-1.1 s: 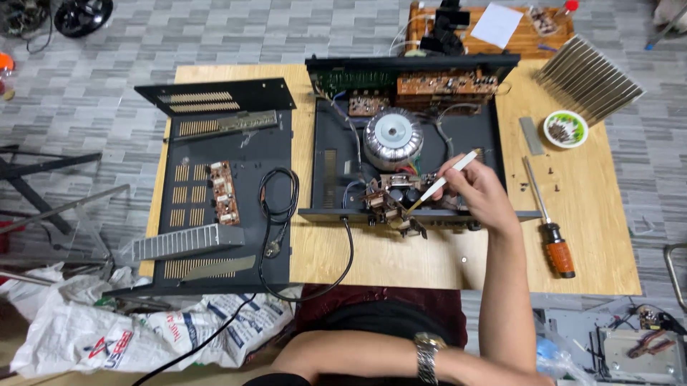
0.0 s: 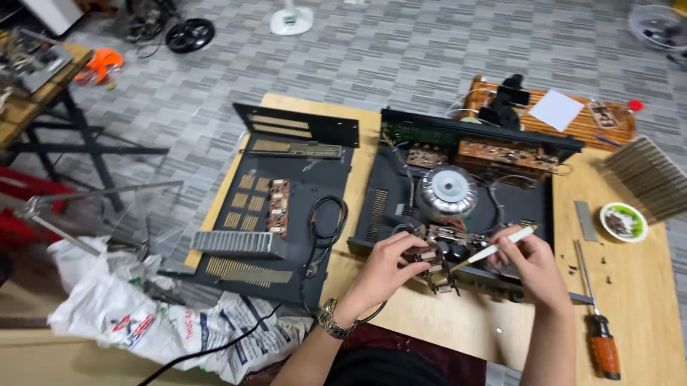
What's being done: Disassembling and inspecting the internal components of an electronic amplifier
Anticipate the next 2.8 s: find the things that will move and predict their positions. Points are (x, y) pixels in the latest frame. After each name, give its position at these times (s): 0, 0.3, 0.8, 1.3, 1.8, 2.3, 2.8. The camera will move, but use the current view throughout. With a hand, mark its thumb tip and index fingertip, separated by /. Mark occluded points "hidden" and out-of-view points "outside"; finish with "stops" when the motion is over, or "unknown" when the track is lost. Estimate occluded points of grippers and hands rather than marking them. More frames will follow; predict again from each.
white-handled paintbrush: (492, 250) (479, 279) (466, 256) (468, 273) (415, 288) (410, 297) (399, 323)
long brown circuit board with transistors: (432, 268) (412, 272) (390, 279) (388, 287) (386, 312) (377, 316) (364, 286)
left hand: (428, 265)/(428, 248) (406, 266)/(401, 254) (378, 262)/(379, 247) (370, 255)/(373, 241) (379, 258)/(398, 275) (374, 259)/(388, 269) (353, 245)/(369, 251)
right hand: (501, 239)/(492, 243) (500, 263)/(490, 268) (493, 246)/(485, 247) (506, 290)/(500, 281) (442, 318)/(433, 317) (437, 323)/(430, 326) (428, 345)/(421, 352)

